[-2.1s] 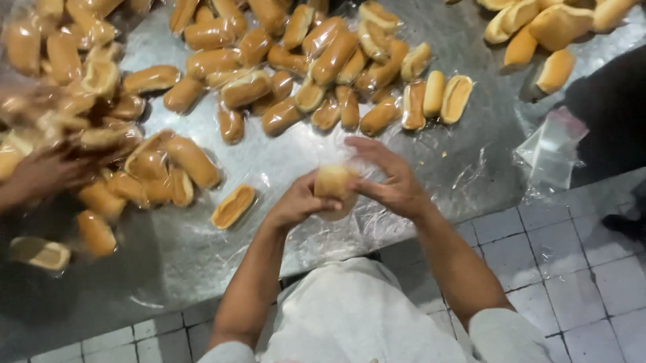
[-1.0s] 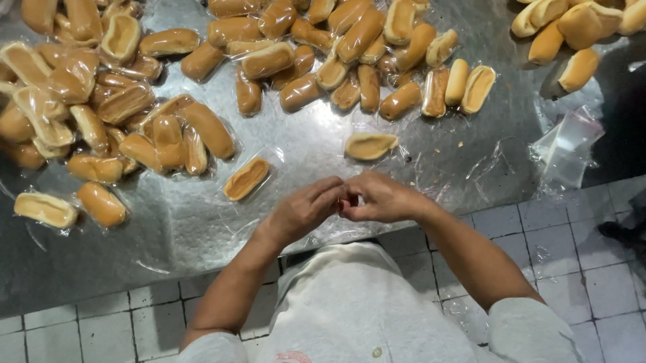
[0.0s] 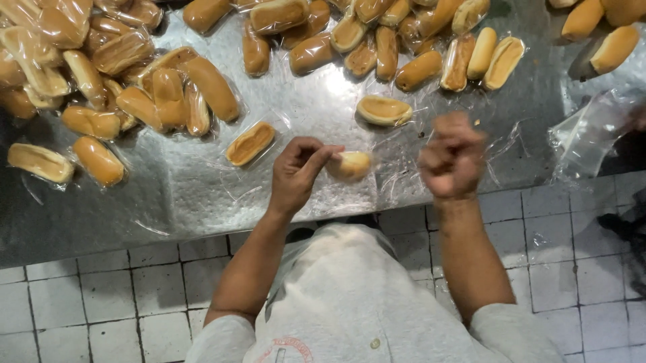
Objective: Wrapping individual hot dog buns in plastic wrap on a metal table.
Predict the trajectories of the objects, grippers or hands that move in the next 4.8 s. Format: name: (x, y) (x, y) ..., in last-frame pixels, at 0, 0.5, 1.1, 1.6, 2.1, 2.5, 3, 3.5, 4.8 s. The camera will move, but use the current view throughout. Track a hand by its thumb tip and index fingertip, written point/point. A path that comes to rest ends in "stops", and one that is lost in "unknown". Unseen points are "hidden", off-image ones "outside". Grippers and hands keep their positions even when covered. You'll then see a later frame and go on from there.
plastic-wrapped split hot dog bun: (349, 164) (336, 150) (191, 53) (211, 28) stops
pale plastic-wrapped hot dog bun: (385, 110) (385, 110) (381, 104) (334, 162) (349, 172) (331, 160) (332, 189) (328, 171) (294, 173)
left hand: (333, 151)/(330, 153) (320, 160)/(313, 160) (260, 142)/(257, 140) (339, 173)/(331, 150) (327, 153)/(327, 149) (319, 151)/(319, 152) (337, 179)/(343, 167) (337, 173)/(336, 168) (312, 172)/(309, 171)
right hand: (430, 150)/(433, 135) (351, 168)/(353, 165) (381, 124)/(385, 111) (348, 150)/(348, 132) (354, 157)/(357, 154) (363, 156)/(363, 154) (338, 197)/(345, 191) (332, 188)/(343, 182) (361, 155)/(366, 159)

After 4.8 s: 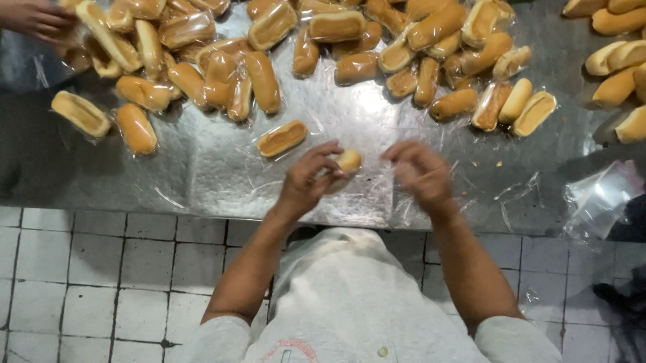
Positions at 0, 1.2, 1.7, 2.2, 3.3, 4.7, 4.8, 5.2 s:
pale plastic-wrapped hot dog bun: (344, 165) (406, 195) (369, 179) (193, 2) (217, 5) stops
golden plastic-wrapped split hot dog bun: (282, 138) (282, 138) (282, 138) (284, 133) (419, 202) (371, 171) (366, 164) (354, 176)
left hand: (345, 175)/(343, 172) (370, 149)/(368, 149) (352, 204)/(355, 183) (300, 153)/(281, 125) (399, 200)/(403, 188) (368, 129)/(365, 132) (356, 122)/(353, 126) (360, 201)/(357, 176)
right hand: (397, 168)/(400, 172) (394, 169)/(391, 161) (366, 194)/(365, 197) (463, 261)/(466, 254) (421, 197)/(413, 192) (393, 153)/(391, 152) (390, 137)/(386, 139) (369, 185)/(368, 188)

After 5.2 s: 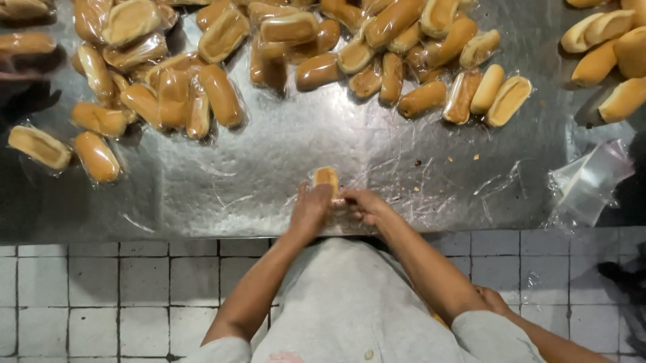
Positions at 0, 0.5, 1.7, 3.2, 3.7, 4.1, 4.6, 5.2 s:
golden plastic-wrapped split hot dog bun: (325, 187) (141, 26) hidden hidden hidden hidden hidden hidden
golden plastic-wrapped hot dog bun: (423, 99) (421, 102) (349, 194) (333, 192) (326, 158) (304, 171) hidden hidden
plastic-wrapped hot dog bun: hidden (248, 122) (248, 122) (248, 122) (248, 122) (248, 122) (250, 117) (334, 193)
left hand: (334, 211)/(329, 185) (245, 171)/(249, 172) (341, 193)/(338, 184) (314, 166)/(311, 169) (313, 160)/(308, 164) (310, 184)/(302, 173) (255, 123)/(260, 115) (331, 193)/(337, 163)
right hand: (343, 193)/(342, 196) (409, 105)/(413, 119) (362, 184)/(358, 179) (425, 153)/(446, 156) (344, 168)/(345, 168) (367, 191)/(367, 184) (434, 283)/(454, 276) (338, 192)/(339, 188)

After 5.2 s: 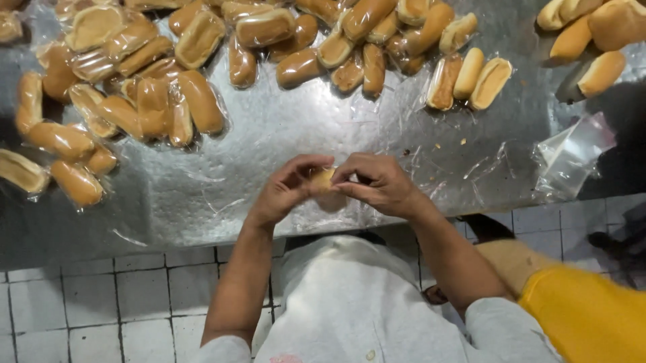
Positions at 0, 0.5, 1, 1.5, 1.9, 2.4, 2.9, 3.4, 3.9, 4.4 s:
plastic-wrapped hot dog bun: (326, 188) (362, 191) (361, 179) (344, 187) (322, 168) (295, 160) (131, 4) hidden hidden hidden
plastic-wrapped hot dog bun: hidden hidden hidden hidden hidden (406, 58) (404, 51) (361, 184) (363, 172) (349, 172)
left hand: (323, 189)/(326, 157) (355, 191)/(349, 197) (357, 185)/(354, 185) (317, 168)/(312, 167) (311, 127)/(308, 134) (294, 165)/(284, 145) (264, 183)/(261, 182) (363, 190)/(366, 157) (357, 177)/(353, 171) (346, 187)/(343, 183)
right hand: (330, 187)/(331, 183) (357, 202)/(362, 197) (381, 182)/(383, 176) (388, 177)/(392, 180) (342, 134)/(343, 133) (357, 132)/(356, 141) (413, 55)/(415, 58) (383, 181)/(376, 146) (385, 180)/(384, 176) (346, 197)/(353, 191)

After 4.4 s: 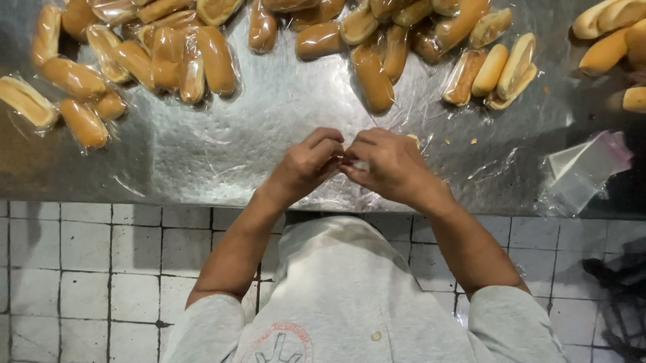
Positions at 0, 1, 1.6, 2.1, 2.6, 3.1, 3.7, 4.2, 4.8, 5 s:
plastic-wrapped hot dog bun: (349, 143) (334, 149) outside outside stops
plump plastic-wrapped hot dog bun: (372, 78) (372, 78) (357, 75) (344, 142) (369, 136) (345, 160) (318, 143) (300, 141) outside (167, 15)
browned plastic-wrapped hot dog bun: (395, 52) (395, 52) (395, 52) (395, 52) (395, 52) (395, 52) (395, 52) (395, 52) (320, 138) (331, 147)
left hand: (345, 159)/(343, 154) (313, 147)/(312, 147) (288, 129)/(282, 112) (347, 170)/(351, 147) (348, 142)/(348, 137) (349, 156)/(348, 154) (307, 89)/(308, 95) (296, 152)/(295, 139) (334, 132)/(330, 123) (336, 164)/(338, 145)
right hand: (344, 168)/(351, 163) (347, 158)/(348, 160) (370, 108)/(378, 94) (363, 131)/(362, 118) (377, 158)/(377, 151) (351, 169)/(359, 168) (342, 105)/(342, 105) (341, 130)/(352, 128) (330, 150)/(336, 154) (343, 123)/(343, 94)

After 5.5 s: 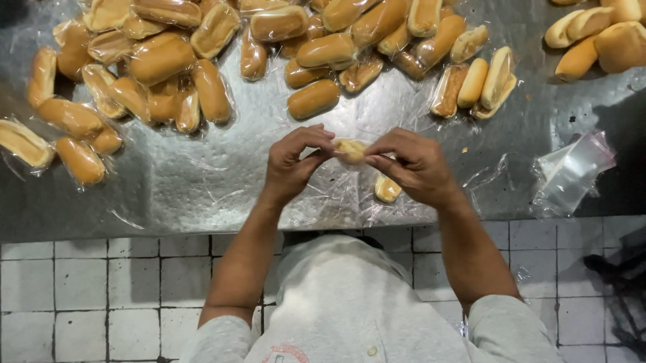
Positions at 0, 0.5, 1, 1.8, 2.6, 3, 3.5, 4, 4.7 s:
browned plastic-wrapped hot dog bun: (350, 152) (347, 169) (312, 154) (131, 39) (168, 3) (168, 3) hidden hidden hidden
golden plastic-wrapped hot dog bun: (313, 99) (313, 99) (313, 99) (313, 99) (334, 143) (339, 156) (344, 162) (336, 151) (309, 158)
left hand: (338, 153)/(334, 147) (344, 167)/(343, 166) (304, 114)/(300, 122) (231, 111)/(248, 121) (337, 149)/(336, 122) (329, 165)/(323, 156) (339, 163)/(338, 162) (335, 158)/(336, 158) (302, 115)/(300, 120)
right hand: (368, 159)/(366, 156) (343, 185)/(354, 182) (338, 121)/(338, 120) (470, 246)/(478, 248) (363, 160)/(376, 113) (352, 156)/(349, 150) (338, 170)/(348, 168) (334, 168)/(344, 163) (334, 130)/(333, 129)

